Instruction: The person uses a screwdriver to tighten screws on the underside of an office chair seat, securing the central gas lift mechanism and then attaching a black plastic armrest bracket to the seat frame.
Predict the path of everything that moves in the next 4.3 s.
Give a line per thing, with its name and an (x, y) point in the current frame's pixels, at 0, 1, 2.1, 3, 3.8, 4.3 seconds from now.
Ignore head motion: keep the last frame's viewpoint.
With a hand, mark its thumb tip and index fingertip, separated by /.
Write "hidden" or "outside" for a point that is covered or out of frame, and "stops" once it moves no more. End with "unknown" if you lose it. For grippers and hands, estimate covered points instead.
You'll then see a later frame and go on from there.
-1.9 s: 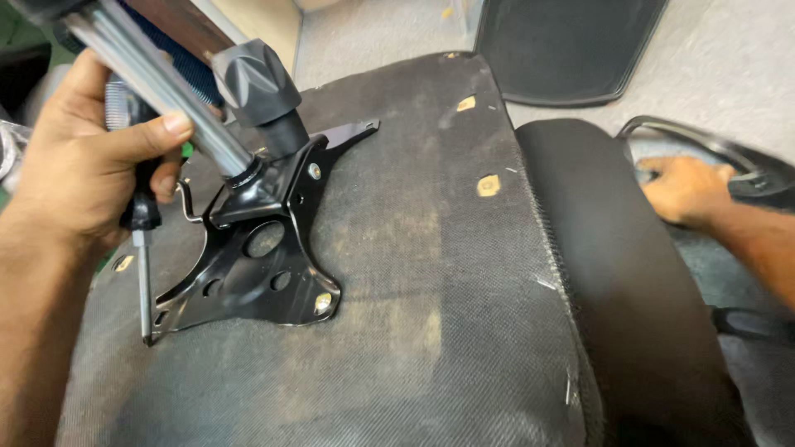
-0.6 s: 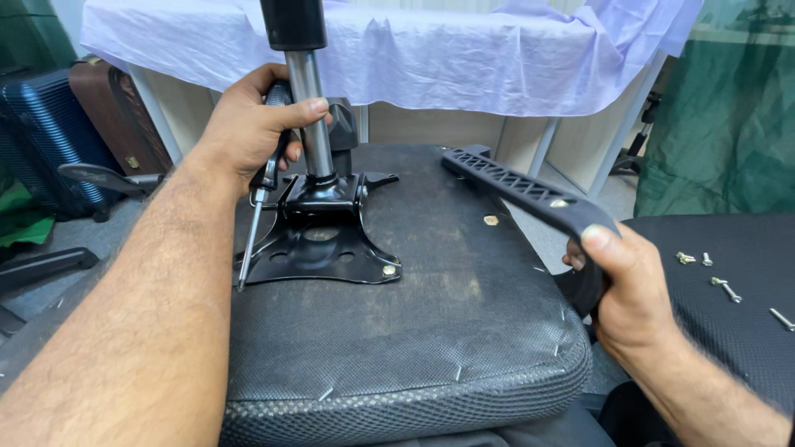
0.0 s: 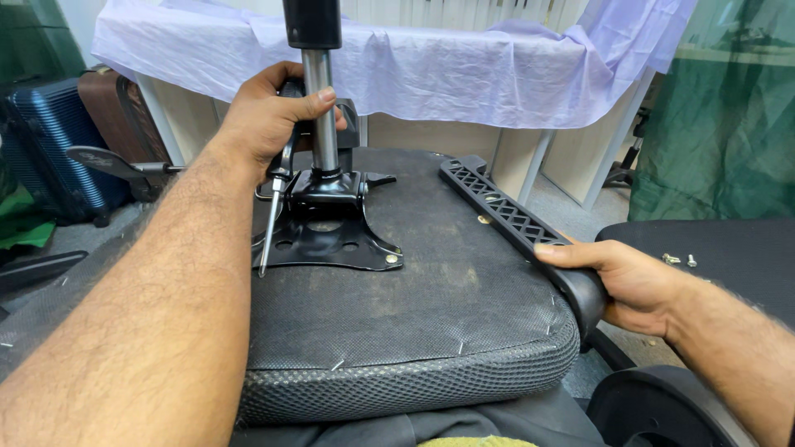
black office chair seat with gas lift: (348, 273) (339, 263) (343, 270) (341, 251) (331, 245) (305, 239)
black-handled screwdriver: (280, 178) (302, 160) (303, 172) (314, 186) (318, 149) (276, 134)
black plastic armrest: (553, 255) (554, 257) (581, 232) (556, 240) (539, 253) (547, 222)
left hand: (331, 93)/(322, 81) (344, 87)/(329, 75) (345, 94)/(332, 81) (348, 80)/(309, 74) (345, 72)/(302, 47) (304, 74)/(280, 65)
right hand: (548, 249)/(523, 258) (549, 242)/(530, 233) (567, 227)/(571, 238) (546, 211)/(532, 227) (480, 201)/(484, 225) (521, 161)/(509, 198)

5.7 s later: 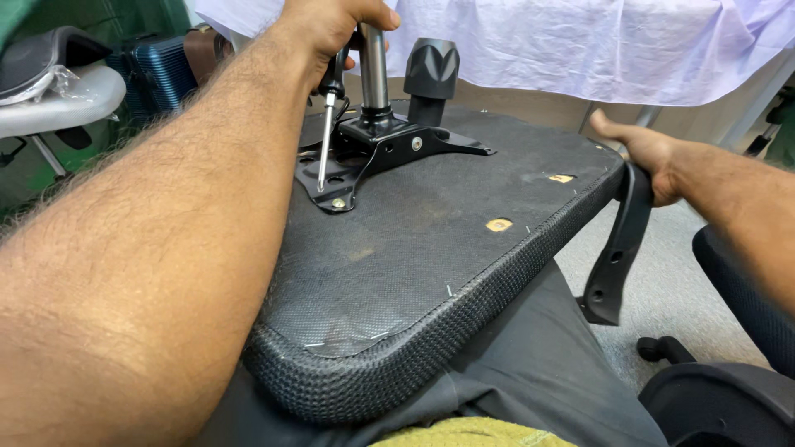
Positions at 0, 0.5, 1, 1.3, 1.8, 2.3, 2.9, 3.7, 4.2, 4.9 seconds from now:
black office chair seat with gas lift: (379, 217) (394, 197) (405, 195) (403, 189) (396, 201) (395, 215) (392, 213) (364, 220) (367, 217) (361, 225)
black-handled screwdriver: (332, 93) (326, 94) (334, 92) (329, 92) (318, 91) (316, 95) (298, 96) (287, 84) (293, 87) (292, 95)
black plastic armrest: (634, 199) (669, 272) (608, 303) (602, 313) (617, 224) (606, 255) (610, 211) (698, 252) (738, 185) (663, 204)
left hand: (394, 24)/(381, 25) (387, 27)/(374, 15) (388, 14)/(377, 9) (384, 10)/(375, 10) (382, 23)/(370, 4) (375, 28)/(365, 15) (359, 30)/(350, 11) (341, 18)/(324, 5) (342, 18)/outside (337, 20)/outside
right hand: (595, 121)/(591, 167) (630, 193)/(622, 225) (596, 134)/(571, 174) (602, 160)/(582, 196) (612, 118)/(579, 181) (578, 169)/(567, 200) (591, 109)/(569, 167) (641, 205)/(629, 207) (750, 203)/(710, 159) (669, 217)/(622, 179)

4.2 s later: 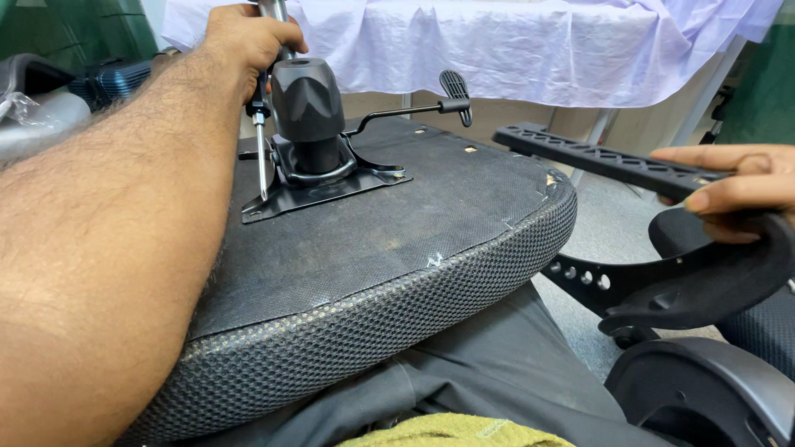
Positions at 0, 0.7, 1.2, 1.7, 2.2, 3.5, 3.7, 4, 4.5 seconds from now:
black office chair seat with gas lift: (335, 236) (330, 244) (325, 240) (328, 244) (326, 241) (319, 225) (320, 222) (323, 227) (388, 255)
black-handled screwdriver: (258, 114) (258, 122) (257, 122) (255, 123) (260, 122) (161, 66) (218, 113) (248, 134) (306, 141)
black plastic armrest: (683, 186) (612, 208) (578, 207) (535, 186) (531, 185) (520, 159) (522, 160) (527, 170) (631, 236)
left hand: (302, 48)/(287, 29) (298, 50)/(283, 31) (297, 50)/(283, 33) (296, 50)/(284, 31) (295, 45)/(284, 24) outside/(213, 2) (286, 34)/(265, 54) (287, 44)/(280, 45) (367, 40)/(368, 30)
right hand: (694, 203)/(658, 164) (616, 220)/(575, 187) (584, 233)/(543, 190) (531, 178)/(521, 160) (523, 206)/(534, 178) (545, 164)/(524, 159) (551, 117)/(511, 152) (520, 150)/(501, 173) (649, 237)/(617, 271)

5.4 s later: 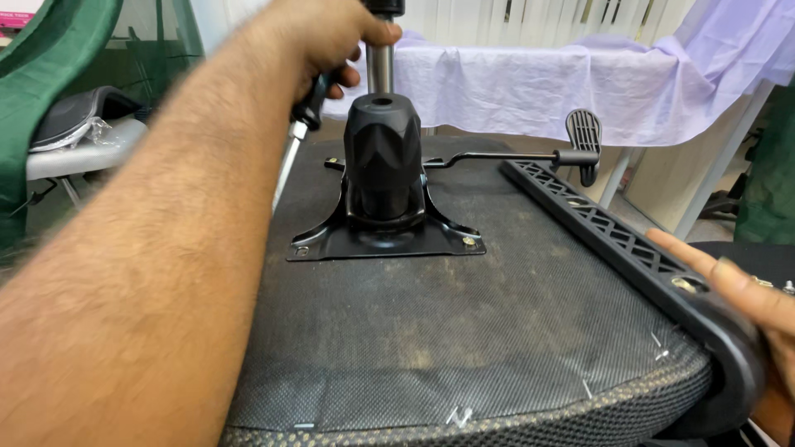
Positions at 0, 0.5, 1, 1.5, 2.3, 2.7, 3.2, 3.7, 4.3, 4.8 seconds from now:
black office chair seat with gas lift: (404, 279) (426, 286) stops
black-handled screwdriver: (302, 122) (481, 197) (525, 184) (563, 173) (674, 154) (683, 154) (682, 162) (649, 183) (601, 216) (705, 187)
black plastic armrest: (665, 273) (669, 273) (703, 304) (677, 284) (670, 286) (671, 285) (667, 286) (662, 287) (659, 303) (660, 294)
left hand: (394, 35)/(376, 46) (647, 227)/(646, 197) (657, 317)/(688, 289) (748, 81)/(763, 45) outside/(721, 9) outside/(752, 4) outside/(737, 9) outside/(657, 24) (592, 125)/(546, 104) outside
right hand: (696, 259)/(660, 254) (668, 336)/(702, 249) (677, 353)/(721, 255) (768, 254)/(720, 245) (708, 371)/(692, 269) (703, 369)/(692, 269) (698, 370)/(691, 270) (694, 372)/(683, 272) (677, 378)/(671, 284) (684, 368)/(680, 280)

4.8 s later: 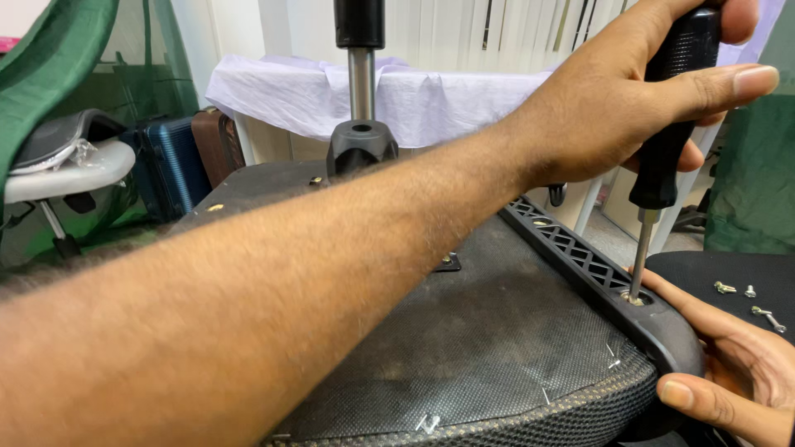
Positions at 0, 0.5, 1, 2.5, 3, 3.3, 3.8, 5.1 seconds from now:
black-handled screwdriver: (653, 196) (591, 218) (578, 222) (699, 199) (699, 208) (685, 198) (681, 201) (688, 178)
black plastic armrest: (630, 298) (625, 305) (626, 306) (635, 309) (631, 309) (630, 308) (632, 305) (647, 299)
left hand: (768, 75)/(737, 39) (616, 125)/(583, 98) (582, 133)/(555, 107) outside outside outside outside outside/(761, 59)
right hand: (651, 367)/(649, 285) (646, 378)/(638, 289) (643, 371)/(641, 291) (646, 382)/(641, 287) (640, 379)/(637, 291) (642, 380)/(637, 289) (650, 376)/(638, 287) (675, 371)/(669, 262)

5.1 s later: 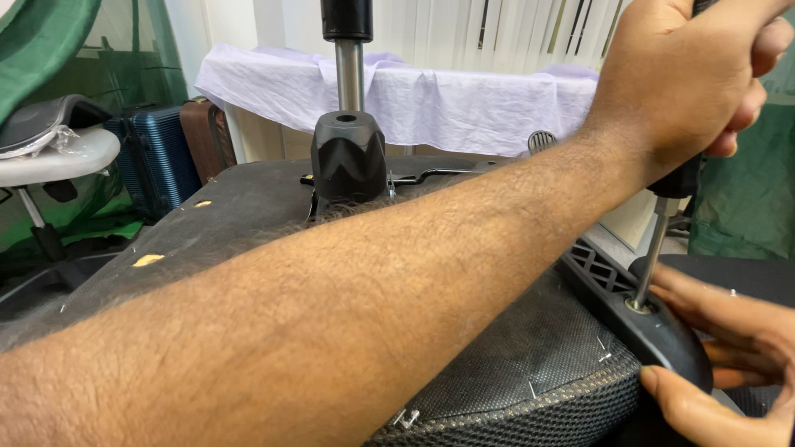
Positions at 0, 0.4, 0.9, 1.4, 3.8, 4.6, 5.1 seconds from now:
black-handled screwdriver: (673, 189) (673, 206) (562, 109) hidden hidden hidden hidden
black plastic armrest: (634, 307) (622, 307) (623, 293) (630, 288) (640, 293) (639, 292) (633, 306)
long silver bolt: hidden hidden hidden hidden (776, 232) (655, 281) (635, 285)
left hand: outside/(744, 73) outside/(773, 86) (696, 25)/(705, 1) outside/(471, 316) (607, 302)/(607, 264) (611, 300)/(612, 264) (609, 311)/(613, 263)
right hand: (661, 378)/(656, 270) (629, 376)/(639, 297) (650, 360)/(658, 289) (594, 428)/(630, 297) (741, 245)/(726, 238) (668, 280)/(664, 271) (652, 297)/(644, 283)

